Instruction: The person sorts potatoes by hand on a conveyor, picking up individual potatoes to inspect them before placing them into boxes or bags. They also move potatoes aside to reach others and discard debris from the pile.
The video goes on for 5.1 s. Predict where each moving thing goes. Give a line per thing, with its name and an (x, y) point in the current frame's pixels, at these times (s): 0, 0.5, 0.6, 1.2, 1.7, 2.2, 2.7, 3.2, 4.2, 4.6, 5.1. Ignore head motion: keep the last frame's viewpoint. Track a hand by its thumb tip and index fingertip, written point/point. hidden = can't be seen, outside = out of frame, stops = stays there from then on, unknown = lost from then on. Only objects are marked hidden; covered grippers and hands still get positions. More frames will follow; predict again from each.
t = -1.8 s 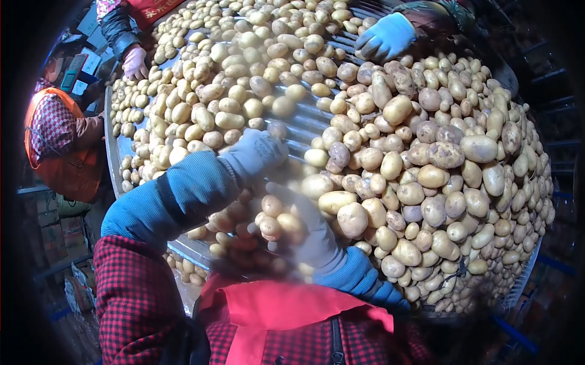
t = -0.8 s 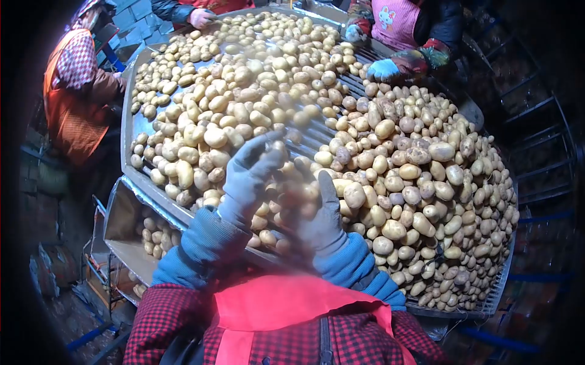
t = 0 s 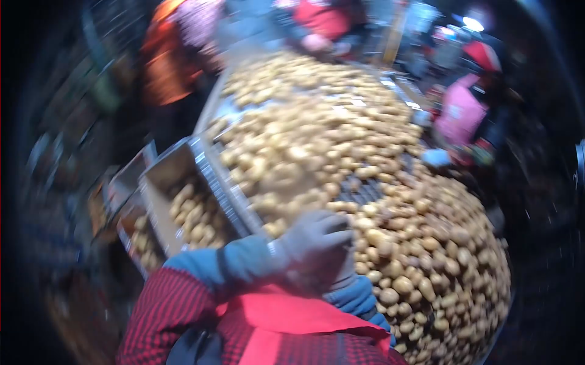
left hand: (338, 249)/(348, 235) (276, 242)/(275, 229) (256, 241)/(253, 226) (108, 169)/(105, 167) (116, 204)/(124, 200) (167, 224)/(193, 220) (208, 261)/(230, 256) (241, 257)/(234, 237) (338, 276)/(369, 271) (330, 234)/(354, 228) (280, 230)/(291, 190)
right hand: (338, 228)/(325, 218) (281, 218)/(269, 211) (267, 216)/(254, 209) (115, 157)/(114, 164) (147, 180)/(147, 178) (201, 232)/(209, 201) (262, 252)/(257, 250) (285, 283)/(283, 273) (354, 285)/(381, 268) (337, 239)/(361, 213) (308, 215)/(326, 184)

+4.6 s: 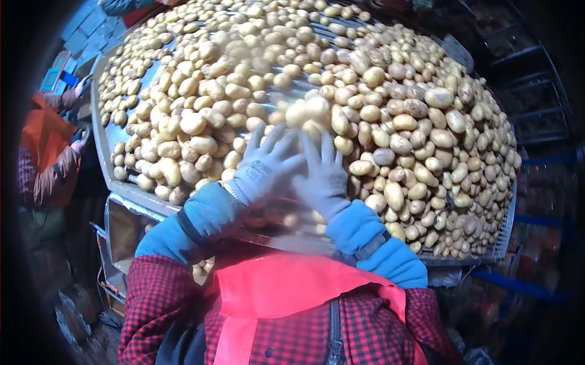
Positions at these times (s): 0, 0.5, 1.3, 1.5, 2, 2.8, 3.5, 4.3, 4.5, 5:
left hand: (286, 176)/(306, 154) (235, 210)/(210, 168) (229, 185)/(220, 144) (221, 154)/(214, 115) (202, 103)/(201, 66) (207, 80)/(201, 55) unknown
right hand: (297, 176)/(304, 133) (246, 177)/(241, 132) (241, 187)/(227, 144) (232, 158)/(222, 114) (204, 93)/(208, 55) (291, 68)/(303, 56) (253, 167)/(250, 134) (333, 186)/(341, 161) (345, 188)/(353, 164) (392, 183)/(381, 161)

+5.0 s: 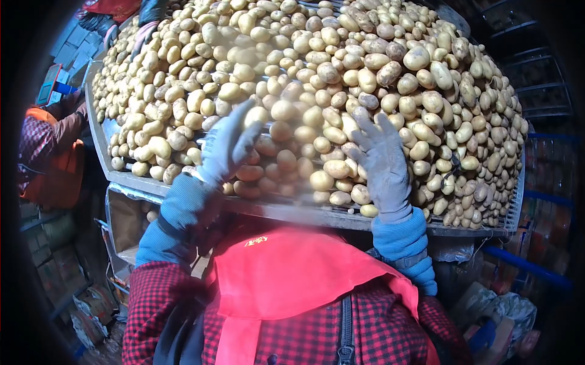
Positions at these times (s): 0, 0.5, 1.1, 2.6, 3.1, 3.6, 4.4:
long yellow potato: (401, 199) (401, 199) (401, 199) hidden (402, 197) (371, 180) (227, 188)
round yellow potato: (322, 180) (342, 185) hidden hidden hidden (350, 151) (187, 181)
tan oval potato: hidden hidden hidden hidden hidden (326, 172) (188, 223)
left hand: (259, 126)/(255, 107) (295, 123)/(302, 104) (337, 193)/(354, 153) (391, 182)/(407, 167) (395, 179)/(407, 162) (352, 152)/(357, 137) (165, 198)/(174, 168)
right hand: (387, 137)/(374, 116) (365, 161)/(340, 151) (359, 163)/(345, 137) (382, 213)/(406, 192) (404, 192)/(400, 183) (387, 165)/(361, 151) (235, 151)/(208, 172)

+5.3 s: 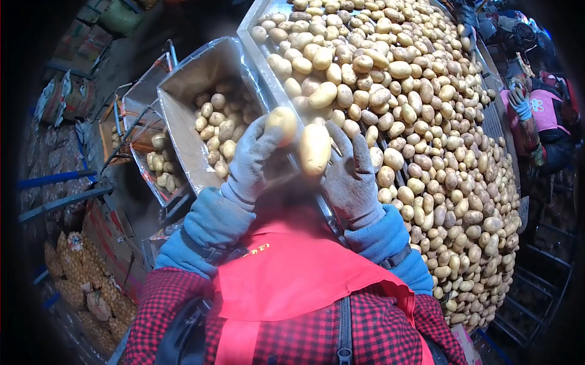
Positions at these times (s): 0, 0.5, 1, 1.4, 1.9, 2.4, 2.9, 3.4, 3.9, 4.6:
long yellow potato: (314, 149) (292, 154) (168, 162) hidden hidden hidden hidden hidden hidden hidden
pale oval potato: hidden hidden hidden hidden (393, 159) (393, 159) (417, 102) (385, 129) (304, 156) hidden
left hand: (278, 129)/(288, 118) (306, 173)/(298, 132) (166, 171)/(166, 143) (172, 155)/(158, 137) outside (475, 347)/(495, 327) (412, 127)/(412, 121) (397, 117)/(403, 114) (312, 174)/(319, 135) (115, 126)/(110, 127)
right hand: (332, 172)/(355, 123) (304, 138)/(291, 117) (252, 156)/(240, 136) (305, 148)/(291, 130) (357, 156)/(338, 146) (423, 194)/(415, 173) (428, 195)/(420, 178) (415, 193)/(416, 173) (414, 183)/(410, 167) (413, 180)/(407, 166)

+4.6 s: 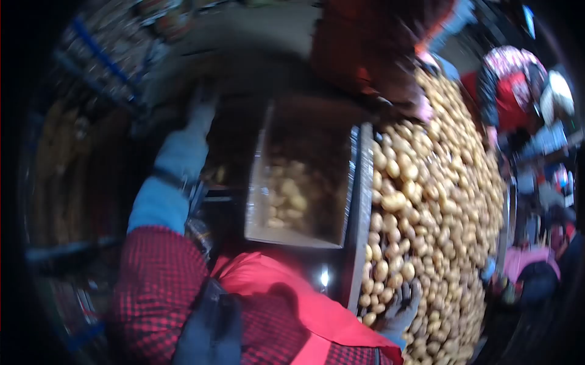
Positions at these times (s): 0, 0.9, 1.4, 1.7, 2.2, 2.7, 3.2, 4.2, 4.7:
handful of small round potatoes: hidden hidden hidden hidden hidden (411, 321) (426, 312) (433, 315) (431, 315)
left hand: (212, 87)/(205, 82) (383, 296)/(406, 302) (406, 248)/(414, 247) (384, 298)/(399, 306) (375, 301)/(384, 301) (418, 326)/(436, 326) (455, 264)/(463, 263) (447, 255)/(459, 260) (454, 226)/(469, 227)
right hand: (417, 292)/(416, 280) (410, 346)/(411, 333) (399, 347)/(402, 334) (399, 346)/(403, 335) (398, 347)/(399, 333) (428, 320)/(428, 304) (440, 312)/(439, 295) stops

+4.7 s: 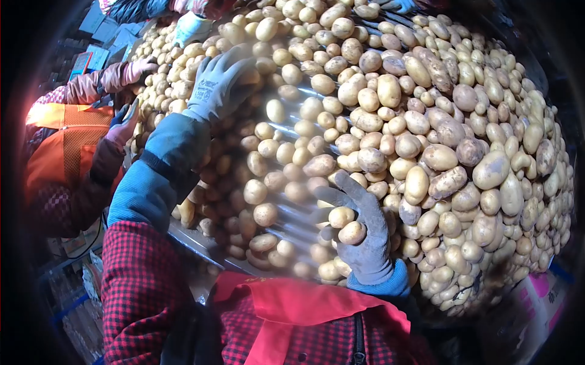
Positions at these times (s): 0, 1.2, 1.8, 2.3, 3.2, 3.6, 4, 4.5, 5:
handful of small round potatoes: (347, 224) (343, 227) (340, 234) (336, 238) (337, 235) (335, 235) (336, 234) (350, 226) (350, 225)
left hand: (249, 87)/(253, 58) (257, 227)/(262, 200) (275, 150)/(273, 144) (274, 151)/(278, 139) (333, 139)/(353, 119) (326, 135)/(342, 114) (334, 131)/(337, 118) (295, 185)/(295, 143) (287, 231)/(302, 201)
right hand: (350, 222)/(337, 178) (343, 212)/(336, 178) (342, 220)/(326, 183) (334, 228)/(321, 186) (328, 237)/(325, 184) (334, 240)/(323, 184) (331, 230)/(327, 184) (380, 194)/(341, 176) (378, 194)/(341, 175)

